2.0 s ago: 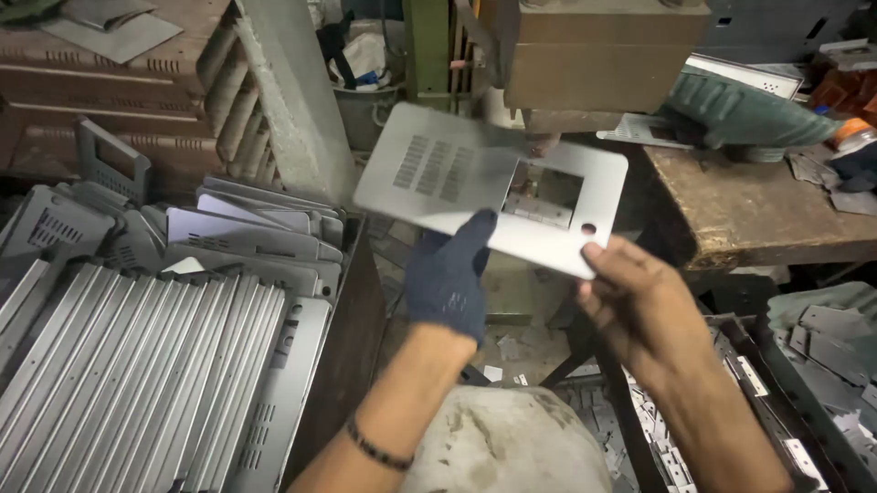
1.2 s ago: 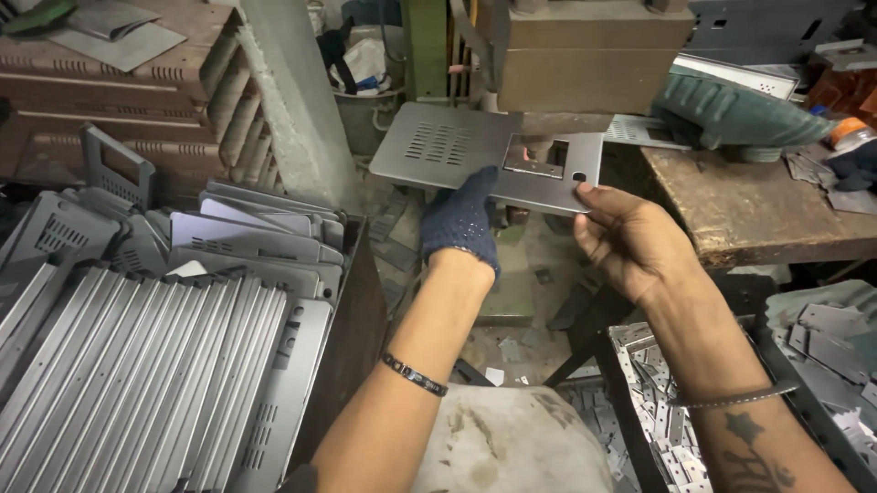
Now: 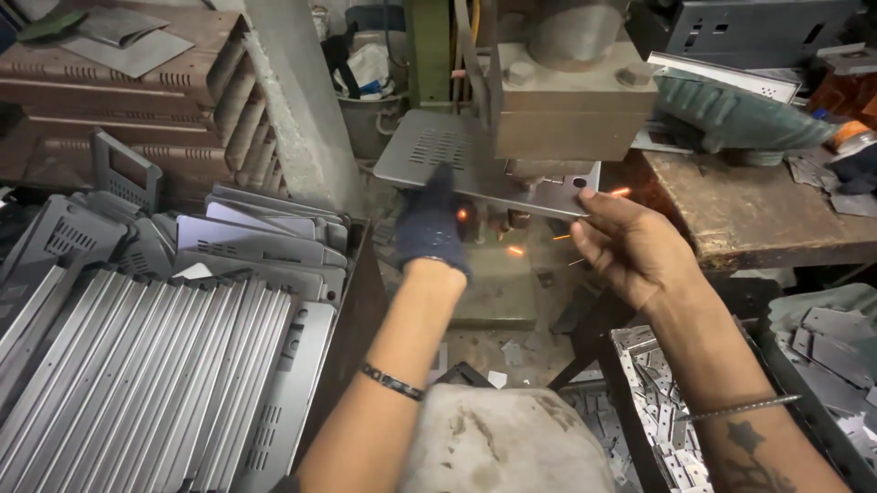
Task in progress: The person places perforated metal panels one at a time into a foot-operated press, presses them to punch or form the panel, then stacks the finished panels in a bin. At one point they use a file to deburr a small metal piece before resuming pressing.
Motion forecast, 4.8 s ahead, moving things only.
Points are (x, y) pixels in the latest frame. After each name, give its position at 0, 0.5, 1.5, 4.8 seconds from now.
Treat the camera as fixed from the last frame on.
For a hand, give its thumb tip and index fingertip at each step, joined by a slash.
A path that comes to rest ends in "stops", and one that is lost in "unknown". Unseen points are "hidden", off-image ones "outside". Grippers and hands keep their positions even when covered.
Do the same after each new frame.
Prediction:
vented metal panel with square cutout: (486, 164) (508, 162) (487, 163) hidden
right hand: (592, 194)/(590, 200) (612, 197)/(611, 200) (580, 190)/(580, 197) (806, 396)/(811, 375)

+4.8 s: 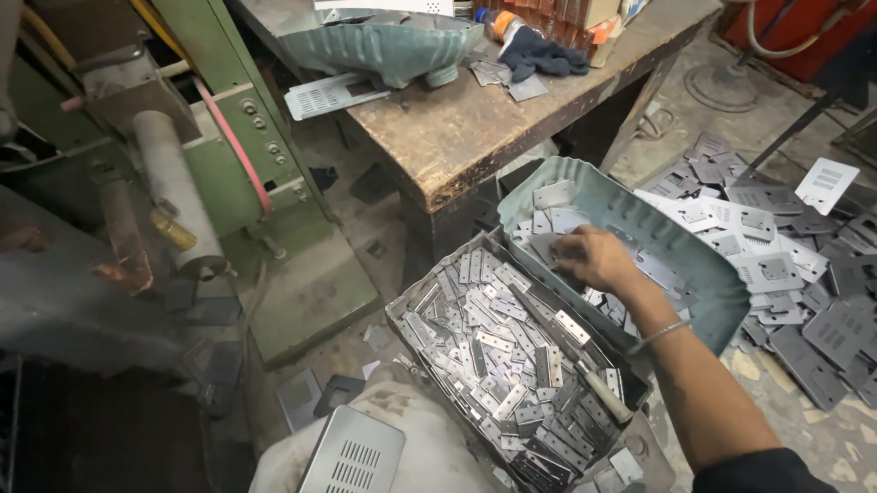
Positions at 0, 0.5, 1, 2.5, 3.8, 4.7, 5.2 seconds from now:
vented metal panel with square cutout: hidden hidden (357, 452) (272, 356) (258, 358) (174, 279) (132, 243)
small square metal cover plate: (559, 248) (609, 243) (621, 238) (307, 390) (277, 408) (200, 306) (155, 256)
right hand: (556, 268)/(555, 247) (620, 241)/(625, 238) (647, 222)/(644, 230) (314, 386)/(331, 353) (306, 371)/(320, 335) (253, 252)/(269, 233) (190, 202)/(199, 182)

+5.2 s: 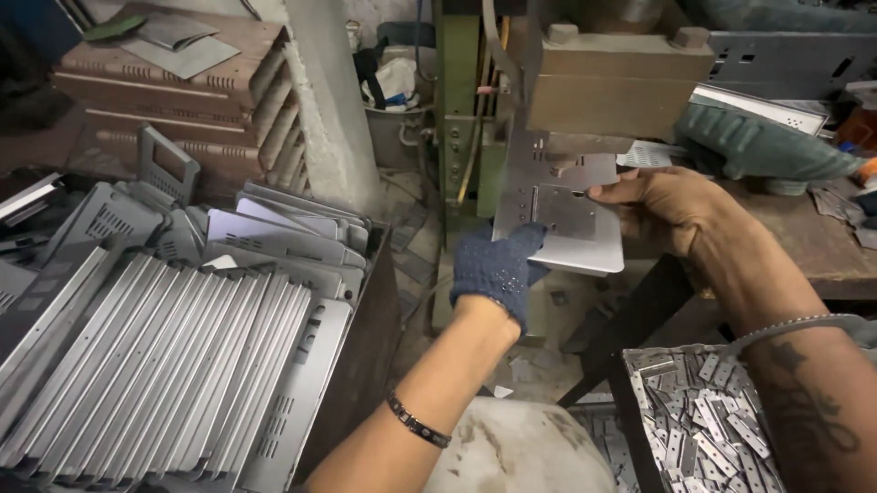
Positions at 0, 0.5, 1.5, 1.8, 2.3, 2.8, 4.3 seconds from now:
left hand: (539, 227)/(528, 215) (543, 227)/(531, 211) (520, 227)/(522, 216) (518, 229)/(522, 218) (520, 238)/(520, 217) (518, 231)/(524, 213) (514, 219)/(518, 207)

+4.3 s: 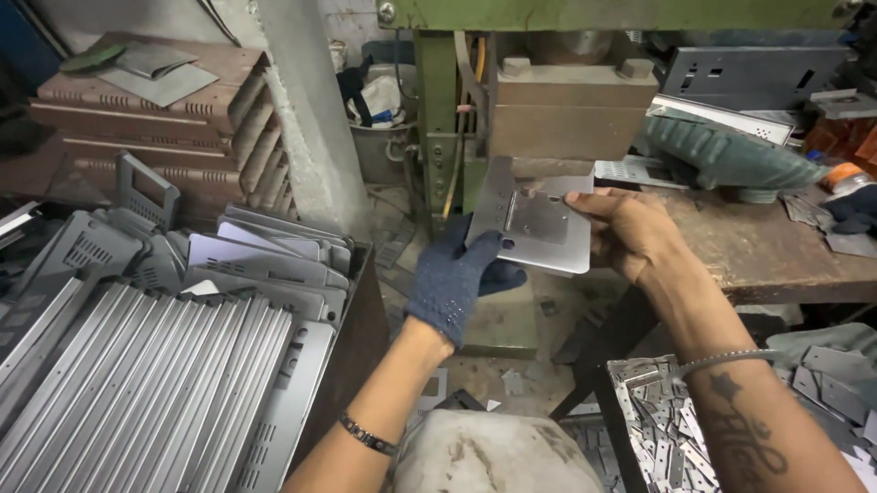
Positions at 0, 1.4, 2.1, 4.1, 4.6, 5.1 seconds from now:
vented metal panel with square cutout: (534, 212) (535, 216) (534, 223) hidden outside outside
left hand: (492, 238)/(497, 226) (495, 229)/(499, 210) (497, 227)/(501, 212) outside outside outside

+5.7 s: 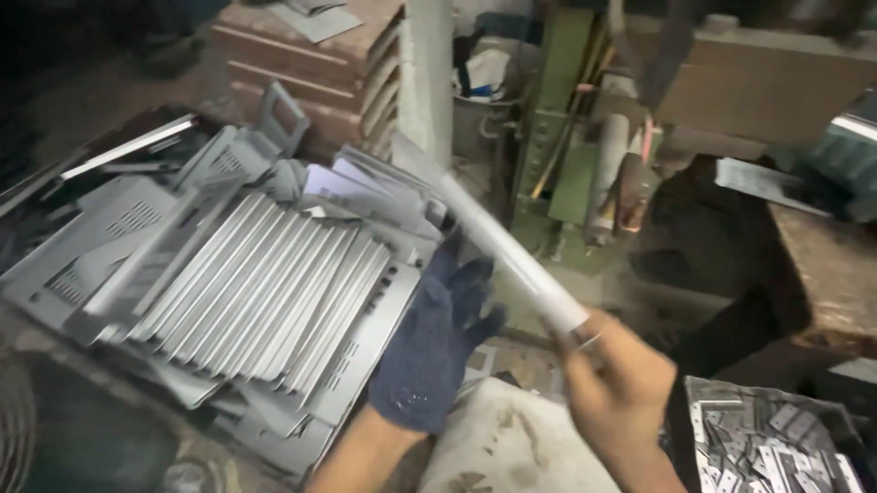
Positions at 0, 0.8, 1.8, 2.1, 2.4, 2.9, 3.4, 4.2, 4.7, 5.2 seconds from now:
vented metal panel with square cutout: (496, 241) (574, 321) (598, 312) (597, 309) (599, 316) (596, 318) (596, 316) (590, 307) (593, 306) (583, 296)
small metal hinge: hidden hidden (730, 333) (629, 364) (631, 368) (634, 364) (637, 359) (636, 345) (639, 343) (636, 326)
left hand: (439, 276)/(466, 250) (561, 360)/(573, 344) (595, 363)/(604, 334) (592, 359)/(604, 338) (589, 360)/(601, 336) (584, 362)/(594, 337) (580, 355)/(593, 331) (574, 343)/(588, 316) (575, 344)/(588, 315) (569, 330)/(578, 303)
right hand: (560, 326)/(556, 291) (745, 415)/(746, 415) (751, 358)/(754, 351) (650, 371)/(649, 364) (653, 377)/(649, 367) (660, 379)/(658, 370) (680, 376)/(685, 365) (668, 388)/(661, 371) (674, 384)/(666, 368) (676, 364)/(664, 352)

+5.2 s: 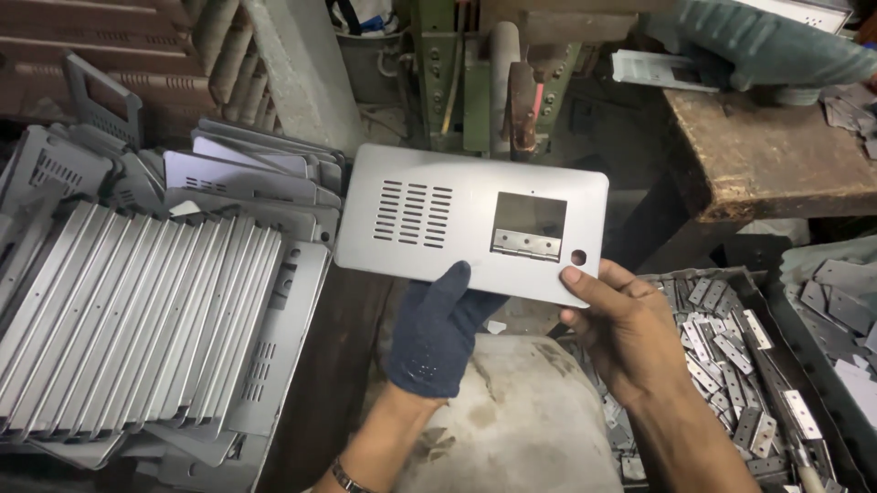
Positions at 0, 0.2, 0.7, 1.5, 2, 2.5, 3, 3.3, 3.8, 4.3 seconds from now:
vented metal panel with square cutout: (471, 225) (466, 214) (481, 88) (479, 88) (482, 86) (494, 83) (501, 87) (502, 88) (506, 55) (480, 87)
small metal hinge: (526, 245) (523, 234) (539, 96) (537, 92) (536, 89) (546, 89) hidden hidden hidden (532, 89)
left hand: (457, 268)/(466, 235) (447, 248)/(460, 221) (463, 112)/(468, 104) (472, 103)/(467, 100) (405, 98)/(403, 89) (414, 104)/(412, 91) (422, 99)/(418, 85) (422, 101)/(423, 92) (422, 73)/(417, 60) (408, 96)/(407, 82)
right hand: (569, 274)/(560, 263) (571, 258)/(566, 248) (593, 119)/(592, 122) (591, 106)/(583, 108) (601, 109)/(598, 112) (611, 106)/(609, 110) (619, 110)/(616, 114) (620, 116)/(618, 121) (638, 82)/(637, 86) (598, 112)/(591, 117)

